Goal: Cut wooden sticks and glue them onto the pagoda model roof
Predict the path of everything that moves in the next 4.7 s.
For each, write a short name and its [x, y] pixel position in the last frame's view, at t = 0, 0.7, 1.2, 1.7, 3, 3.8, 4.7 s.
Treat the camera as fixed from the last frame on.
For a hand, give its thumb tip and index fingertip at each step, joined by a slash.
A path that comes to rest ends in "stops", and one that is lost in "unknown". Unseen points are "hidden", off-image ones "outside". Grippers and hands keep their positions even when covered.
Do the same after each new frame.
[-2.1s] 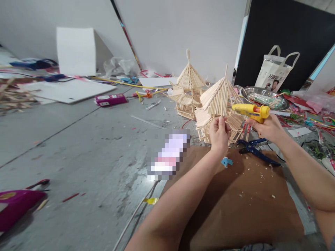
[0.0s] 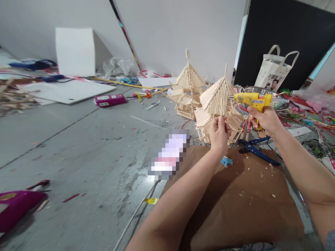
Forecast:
yellow hot glue gun: [256, 101] [255, 104] [255, 101] [255, 102] [254, 109] [254, 111] [279, 113]
left hand: [221, 114]/[225, 121] [221, 114]/[225, 121] [222, 114]/[225, 121] [222, 115]/[225, 121] [222, 115]/[224, 121] [222, 115]/[225, 122] [229, 115]/[228, 122]
right hand: [247, 108]/[251, 115] [247, 110]/[251, 117] [247, 107]/[248, 112] [247, 109]/[251, 116] [246, 117]/[250, 123] [245, 120]/[253, 127] [272, 115]/[271, 120]

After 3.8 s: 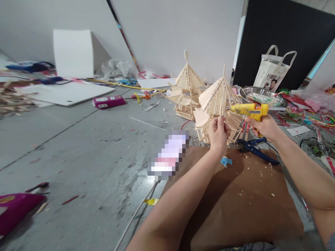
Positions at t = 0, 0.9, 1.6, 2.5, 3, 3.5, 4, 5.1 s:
yellow hot glue gun: [252, 111] [277, 113] [266, 126] hidden hidden hidden hidden hidden
left hand: [221, 115]/[224, 122] [228, 115]/[227, 122] [232, 113]/[227, 122] [230, 111]/[225, 120] stops
right hand: [244, 120]/[252, 127] [270, 115]/[270, 120] [268, 121]/[271, 126] [228, 98]/[228, 102] [227, 98]/[227, 101] [227, 98]/[228, 103] [227, 97]/[228, 102] [227, 99]/[228, 105]

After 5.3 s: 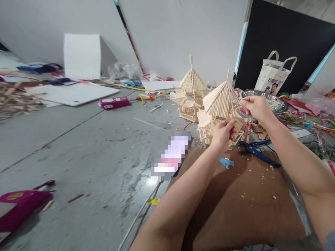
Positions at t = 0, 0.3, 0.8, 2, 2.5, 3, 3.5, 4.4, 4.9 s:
clear plastic bag with red strip: hidden hidden hidden [285, 193] [288, 223] [288, 225] [294, 228] hidden hidden
left hand: [237, 118]/[233, 125] [243, 121]/[243, 129] [260, 148]/[259, 148] [281, 182]/[283, 177] [286, 220]/[286, 225] [289, 221]/[274, 216] [259, 137]/[261, 141] [233, 115]/[233, 123] [233, 115]/[231, 120]
right hand: [239, 102]/[240, 106] [259, 117]/[259, 119] [267, 124]/[263, 125] [299, 69]/[296, 68] [247, 118]/[247, 121] [236, 150]/[234, 151] [246, 140]/[247, 145] [233, 105]/[236, 107] [231, 109]/[230, 108]

